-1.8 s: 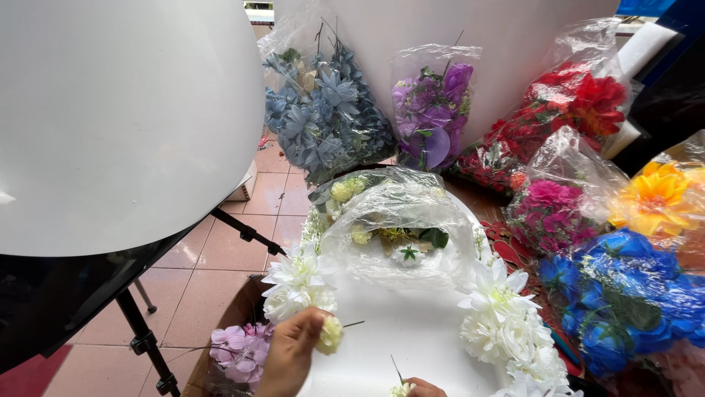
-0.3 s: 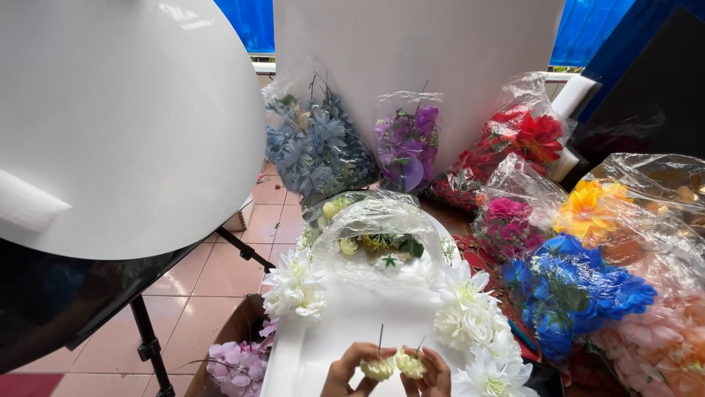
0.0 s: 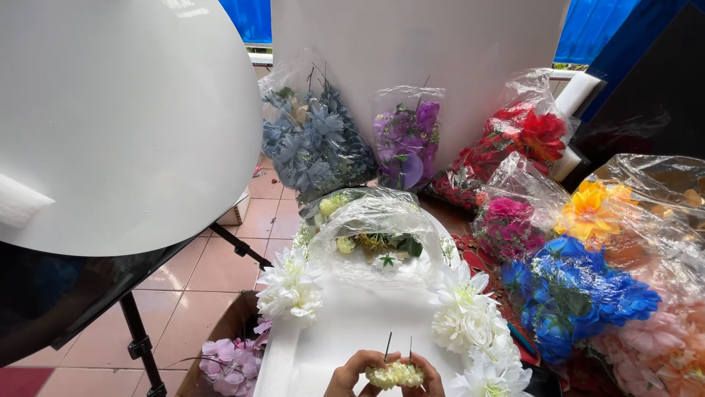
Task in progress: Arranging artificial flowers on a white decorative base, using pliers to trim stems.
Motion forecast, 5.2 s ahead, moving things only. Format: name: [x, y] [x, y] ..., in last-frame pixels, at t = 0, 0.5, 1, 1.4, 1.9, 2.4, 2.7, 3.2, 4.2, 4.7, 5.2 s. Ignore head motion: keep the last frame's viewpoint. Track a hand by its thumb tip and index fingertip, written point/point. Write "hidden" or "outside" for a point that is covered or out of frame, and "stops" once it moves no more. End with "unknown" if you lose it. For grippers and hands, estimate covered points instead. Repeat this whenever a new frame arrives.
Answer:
cream flower with dark wire stem: [383, 376] [380, 381] [378, 382] [378, 384] [369, 375] [373, 375] [354, 356] [367, 377] [346, 369] [353, 359] [374, 361]
cream flower with thin wire stem: [409, 375] [405, 381] [401, 384] [401, 387] [403, 383] [402, 369] [398, 369] [424, 381] hidden hidden [387, 387]
left hand: [393, 389]/[387, 370] [389, 389]/[401, 362] [395, 391]/[403, 357] [393, 391]/[403, 362] [364, 386]/[364, 367] [361, 389]/[380, 369] [349, 370]/[358, 352] [365, 387]/[368, 365] [341, 378]/[341, 354] [343, 375]/[347, 356] [377, 365]/[373, 352]
right hand: [402, 383]/[412, 358] [394, 393]/[406, 358] [388, 391]/[394, 358] [395, 383]/[387, 367] outside/[409, 363] [390, 381]/[399, 357] [401, 362]/[395, 356] [438, 360]/[414, 371] unknown

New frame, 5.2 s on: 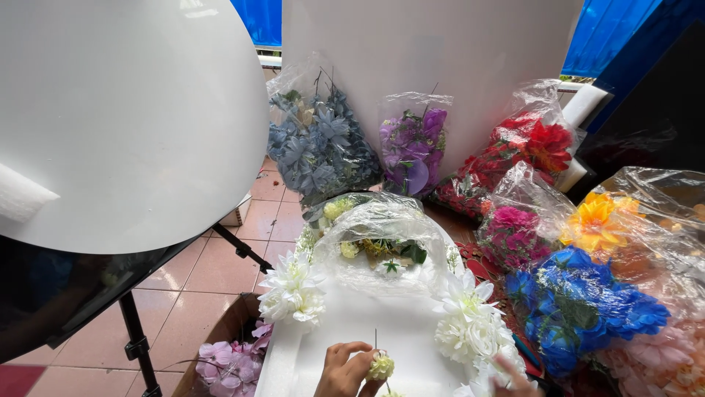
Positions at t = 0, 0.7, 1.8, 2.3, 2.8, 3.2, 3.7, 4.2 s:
cream flower with dark wire stem: [380, 366] [396, 379] hidden hidden [403, 381] [402, 385] [399, 389] [397, 389]
blue-handled cutting pliers: [527, 354] [516, 302] hidden [327, 328] [379, 362] [392, 367] stops
left hand: [383, 370]/[380, 357] [396, 384]/[399, 365] unknown
right hand: [492, 376]/[496, 354] [527, 315]/[533, 308] unknown

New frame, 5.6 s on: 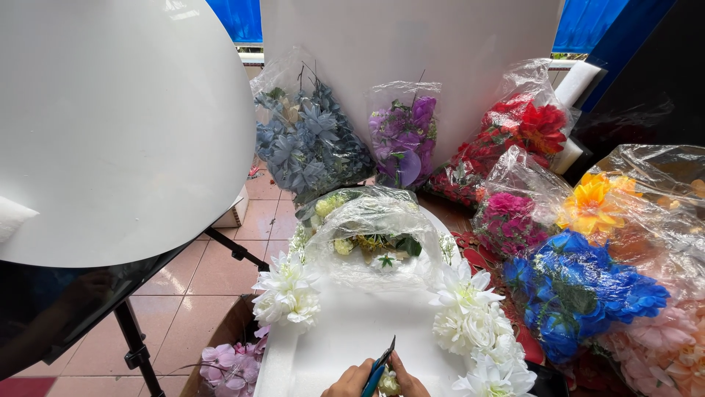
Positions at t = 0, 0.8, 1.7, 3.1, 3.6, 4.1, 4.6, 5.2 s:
cream flower with dark wire stem: [389, 382] [401, 378] [403, 380] [397, 384] [402, 381] [406, 381] [408, 374] [404, 370]
left hand: [374, 373]/[378, 365] [384, 387]/[382, 361] [397, 383]/[388, 366] [392, 388]/[387, 373] [372, 384]/[384, 361] [394, 388]/[390, 367] stops
right hand: [381, 396]/[392, 352] [390, 392]/[406, 353] [393, 387]/[407, 354] [408, 371]/[392, 356] [403, 389]/[408, 358] [411, 394]/[411, 356] [398, 388]/[409, 367] [400, 386]/[410, 369]

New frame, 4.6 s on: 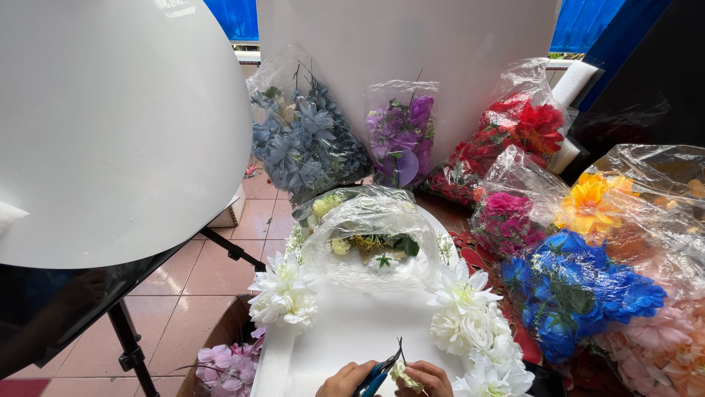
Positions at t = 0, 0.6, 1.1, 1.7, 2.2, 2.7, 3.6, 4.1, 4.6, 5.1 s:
cream flower with dark wire stem: [405, 375] [401, 371] [399, 385] stops
blue-handled cutting pliers: [379, 374] [377, 373] [385, 377] [388, 381] [387, 380] [384, 385] [385, 390] [372, 373] [377, 374] [375, 378]
left hand: [390, 390]/[380, 362] [390, 390]/[380, 360] [384, 387]/[386, 366] outside/[384, 367] [385, 396]/[384, 364] outside/[382, 372] outside/[393, 384] [377, 391]/[373, 359] [380, 396]/[374, 362] [375, 394]/[374, 368]
right hand: [396, 389]/[406, 368] [398, 387]/[408, 370] [407, 382]/[409, 368] stops

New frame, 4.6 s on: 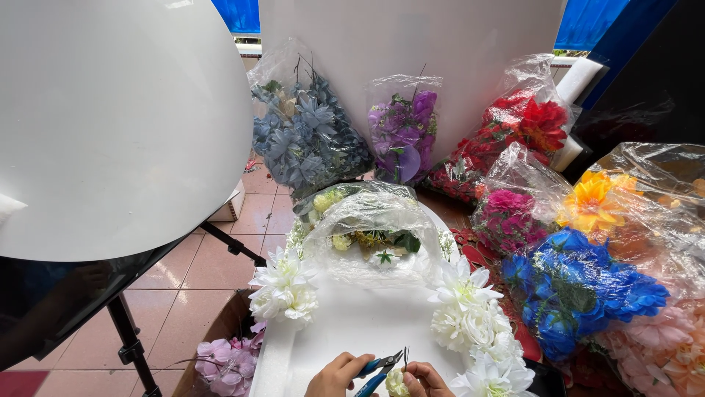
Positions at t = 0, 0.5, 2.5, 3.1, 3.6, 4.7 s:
cream flower with dark wire stem: [397, 383] [398, 385] [400, 386] [430, 386] [421, 383] [419, 387]
blue-handled cutting pliers: [379, 369] [377, 373] hidden [359, 358] [359, 354] [343, 326]
right hand: [405, 377]/[405, 371] [408, 376]/[405, 372] [410, 377]/[407, 371] [437, 370]/[435, 373] [431, 369]/[428, 365] [429, 373]/[425, 371]

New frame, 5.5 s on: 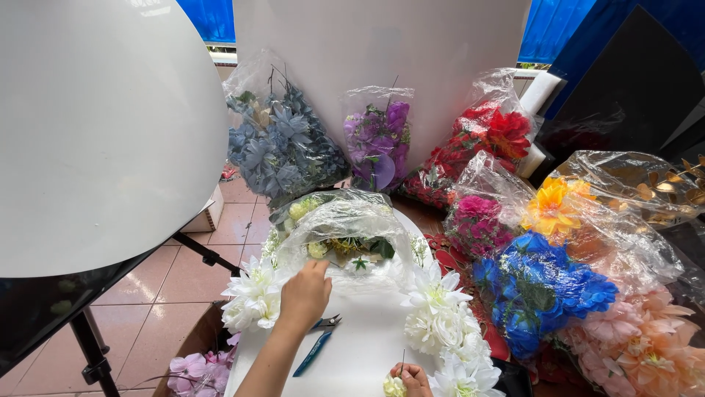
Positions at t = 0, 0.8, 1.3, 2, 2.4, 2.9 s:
cream flower with dark wire stem: [394, 387] [390, 373] [390, 371] [399, 369] stops
blue-handled cutting pliers: [319, 335] [323, 308] [332, 330] [370, 375] stops
left hand: [328, 281]/[326, 271] [323, 323]/[318, 335] [331, 359]/[343, 343] outside/[368, 352] outside/[371, 353] outside/[374, 356]
right hand: [403, 371]/[400, 371] [391, 369]/[397, 362] [378, 378]/[393, 361] [389, 368]/[394, 350] stops

